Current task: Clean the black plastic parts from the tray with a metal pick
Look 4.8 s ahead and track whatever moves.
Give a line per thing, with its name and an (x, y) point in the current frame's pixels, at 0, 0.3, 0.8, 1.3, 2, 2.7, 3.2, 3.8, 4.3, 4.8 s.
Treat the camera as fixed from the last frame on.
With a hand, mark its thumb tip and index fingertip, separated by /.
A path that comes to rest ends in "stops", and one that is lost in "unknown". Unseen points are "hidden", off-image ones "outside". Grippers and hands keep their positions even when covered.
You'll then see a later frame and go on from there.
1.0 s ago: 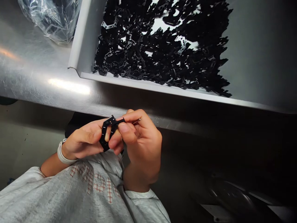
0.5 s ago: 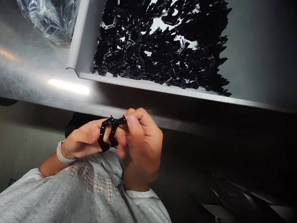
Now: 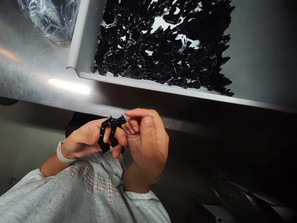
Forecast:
thin metal pick: (139, 123) (138, 126) (143, 125) (146, 122) (146, 122) (143, 123) (131, 127) (133, 128) (148, 129) (153, 133)
pair of black plastic parts: (110, 132) (110, 134) (111, 135) (114, 132) (115, 132) (114, 130) (114, 137) (119, 129) (123, 130) (122, 131)
left hand: (100, 131)/(101, 144) (101, 136)/(102, 149) (103, 135)/(103, 146) (104, 133)/(105, 144) (106, 131)/(109, 141) (103, 124)/(112, 142) (115, 145)/(108, 147) (117, 142)/(112, 138) (111, 145)/(120, 130) (116, 141)/(111, 126)
right hand: (145, 113)/(127, 115) (143, 120)/(126, 111) (120, 123)/(124, 130) (128, 120)/(129, 129) (127, 119)/(130, 128) (125, 121)/(127, 123) (114, 132)/(112, 130) (119, 119)/(113, 118) (132, 118)/(124, 116) (137, 120)/(134, 117)

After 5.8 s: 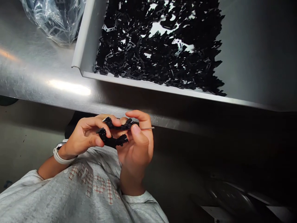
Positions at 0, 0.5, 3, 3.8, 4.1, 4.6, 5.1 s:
thin metal pick: (145, 129) (142, 127) hidden hidden (137, 173) (135, 192) (134, 215)
pair of black plastic parts: (116, 133) (111, 137) (111, 122) (111, 121) (110, 121) (111, 113) (100, 126)
left hand: (104, 141)/(106, 139) (99, 154)/(106, 143) (105, 121)/(112, 124) (108, 124)/(108, 124) (110, 127)/(107, 124) (114, 119)/(112, 117) (95, 136)/(97, 129)
right hand: (130, 122)/(125, 115) (129, 125)/(121, 119) unknown

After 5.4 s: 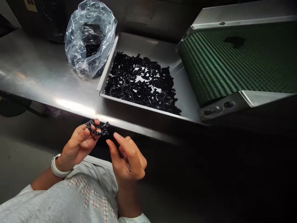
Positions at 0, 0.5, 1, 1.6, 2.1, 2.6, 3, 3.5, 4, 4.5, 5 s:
thin metal pick: (129, 167) (131, 168) hidden hidden hidden (123, 152) (137, 130) (147, 124) (152, 125) (154, 126) (147, 125)
pair of black plastic parts: (97, 128) (100, 131) (92, 48) hidden hidden hidden hidden hidden hidden hidden hidden
pair of black plastic parts: hidden hidden hidden hidden (125, 85) (132, 79) (131, 76) (134, 83) (132, 118) (130, 116) (129, 118)
left hand: (90, 128)/(92, 127) (91, 132)/(93, 133) (95, 52)/(93, 43) (119, 93)/(133, 87) (122, 91)/(120, 91) (133, 81)/(126, 83) (129, 78)/(123, 79) (141, 85)/(132, 89) (139, 114)/(125, 115) (132, 108)/(126, 117) (128, 113)/(128, 119)
right hand: (110, 141)/(111, 133) (114, 146)/(109, 139) (118, 136)/(110, 135) (113, 137)/(104, 141) (116, 141)/(106, 145) (116, 140)/(108, 145) (130, 121)/(124, 125) (137, 112)/(146, 104) (138, 114)/(135, 111) (132, 117)/(136, 119) (131, 117)/(132, 121)

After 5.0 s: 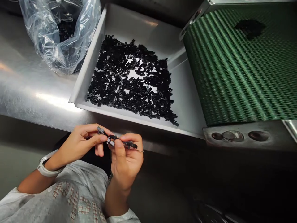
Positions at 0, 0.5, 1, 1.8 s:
thin metal pick: (135, 150) (134, 149) (126, 146) (130, 151)
pair of black plastic parts: (113, 139) (108, 135) (106, 137) (106, 147)
left hand: (111, 137)/(112, 139) (96, 129)/(98, 136) (102, 141)/(102, 151) (102, 142)/(102, 157)
right hand: (116, 138)/(117, 140) (124, 138)/(121, 141) (116, 137)/(112, 142) (114, 148)/(106, 146)

